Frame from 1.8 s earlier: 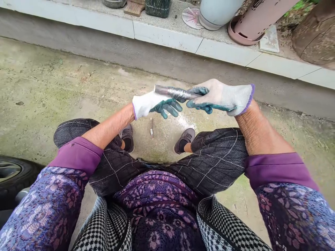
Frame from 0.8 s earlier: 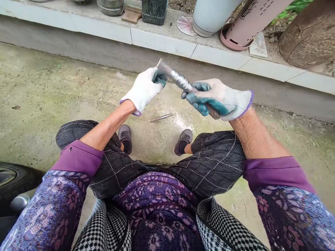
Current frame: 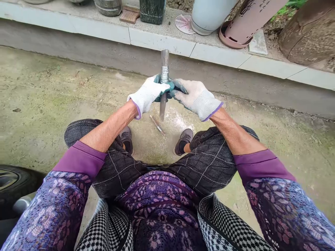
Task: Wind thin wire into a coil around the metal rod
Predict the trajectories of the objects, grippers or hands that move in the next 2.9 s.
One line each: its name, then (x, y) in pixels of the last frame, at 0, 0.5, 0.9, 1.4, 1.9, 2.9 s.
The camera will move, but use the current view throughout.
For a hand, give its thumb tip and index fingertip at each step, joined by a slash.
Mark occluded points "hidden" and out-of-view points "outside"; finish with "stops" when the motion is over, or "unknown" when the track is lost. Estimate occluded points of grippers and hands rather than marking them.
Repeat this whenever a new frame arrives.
metal rod with wire coil: (164, 84) (150, 85) (150, 105) (145, 98) (149, 80) hidden
thin metal rod wire spool: (158, 125) (166, 128) (167, 126) (171, 128) (175, 129) (179, 132)
left hand: (173, 85)/(173, 82) (157, 98)/(161, 89) (150, 113)/(151, 112) (145, 102)/(144, 103) (156, 93)/(155, 92) unknown
right hand: (174, 93)/(171, 90) (156, 107)/(154, 108) (171, 91)/(166, 94) (165, 108)/(161, 112) (166, 110)/(162, 113) (178, 97)/(173, 101)

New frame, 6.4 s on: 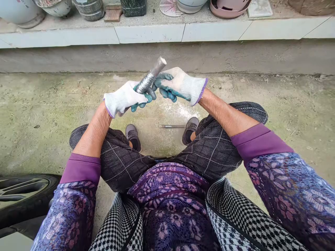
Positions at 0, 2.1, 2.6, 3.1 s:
metal rod with wire coil: (143, 86) (145, 98) (137, 81) (149, 96)
thin metal rod wire spool: (173, 126) (166, 130) (164, 129) (167, 130)
left hand: (148, 97)/(149, 95) (144, 100)/(144, 102) (147, 93)/(149, 90) (153, 109)/(155, 106)
right hand: (157, 87)/(158, 92) (159, 98)/(159, 104) (159, 92)/(157, 96) (165, 92)/(163, 95)

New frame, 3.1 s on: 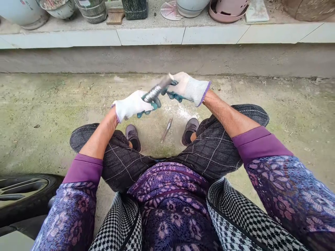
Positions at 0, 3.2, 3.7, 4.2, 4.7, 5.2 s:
metal rod with wire coil: (149, 97) hidden hidden (153, 107) (135, 69) (148, 83)
thin metal rod wire spool: (167, 130) (163, 127) (164, 129) (165, 131) (154, 124) (148, 114)
right hand: (165, 93)/(163, 96) (163, 103)/(162, 104) (160, 101)/(157, 103) (164, 97)/(162, 98) (154, 81)/(152, 84) (168, 76)/(164, 81)

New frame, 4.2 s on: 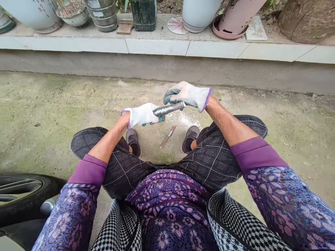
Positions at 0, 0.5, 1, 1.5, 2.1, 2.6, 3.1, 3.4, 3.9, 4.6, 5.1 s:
metal rod with wire coil: (158, 112) (142, 75) (154, 89) (159, 97) (157, 98) (155, 82) (151, 89) (158, 93) (149, 99) (157, 103) (153, 81)
thin metal rod wire spool: (168, 137) (158, 129) (152, 119) (156, 127) (147, 123) (152, 122) (155, 123) (157, 123) (156, 111) (160, 109) (158, 109)
left hand: (156, 117)/(158, 112) (152, 79)/(154, 76) (155, 94)/(157, 96) (157, 98)/(159, 100) (154, 98)/(157, 99) (165, 90)/(166, 90) (159, 90)/(158, 90) (168, 95)/(165, 97) (148, 100)/(151, 101) (155, 102)/(157, 104) (159, 86)/(160, 88)
right hand: (169, 104)/(166, 105) (160, 88)/(158, 91) (173, 84)/(169, 88) (179, 86)/(175, 90) (178, 90)/(173, 95) (171, 86)/(168, 89) (173, 91)/(170, 96) (179, 86)/(175, 90) (170, 91)/(167, 96) (170, 93)/(169, 97) (170, 88)/(165, 93)

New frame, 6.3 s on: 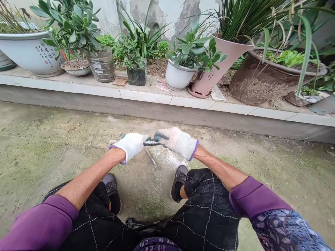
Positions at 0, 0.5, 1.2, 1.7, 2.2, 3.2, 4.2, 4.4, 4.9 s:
metal rod with wire coil: (143, 143) (141, 128) (135, 121) (149, 144) (144, 144) (145, 151) (138, 128) (138, 139) (138, 128)
thin metal rod wire spool: (151, 157) (155, 157) (157, 159) (155, 160) (157, 160) (160, 166) (158, 169) (157, 170) (156, 172)
left hand: (145, 144)/(146, 144) (147, 134)/(149, 133) (144, 128)/(146, 124) (150, 148)/(151, 149) (143, 143)/(146, 143) (142, 154)/(144, 155) (142, 133)/(144, 132) (137, 140)/(139, 140) (143, 133)/(145, 131)

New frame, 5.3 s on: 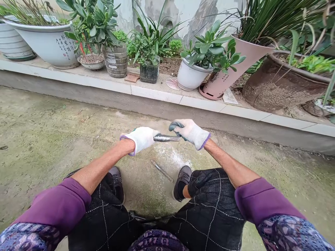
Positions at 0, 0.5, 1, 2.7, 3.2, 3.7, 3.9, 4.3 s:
metal rod with wire coil: (153, 138) (149, 131) (154, 128) (160, 128) (147, 138) (147, 138) (155, 143) (149, 140)
thin metal rod wire spool: (162, 171) (162, 172) (162, 171) (157, 171) (151, 168) (159, 167) (164, 168) (162, 161)
left hand: (155, 139)/(155, 140) (148, 130)/(149, 131) (158, 130)/(158, 131) (173, 124)/(170, 128) (155, 145)/(151, 141) (153, 145)/(151, 141) (163, 150)/(161, 147) (157, 147)/(155, 143)
right hand: (174, 130)/(170, 132) (166, 137)/(162, 139) (165, 141)/(163, 144) (164, 134)/(165, 135) (170, 135)/(166, 137) (169, 138)/(166, 141) (176, 133)/(170, 135) (171, 137)/(169, 141)

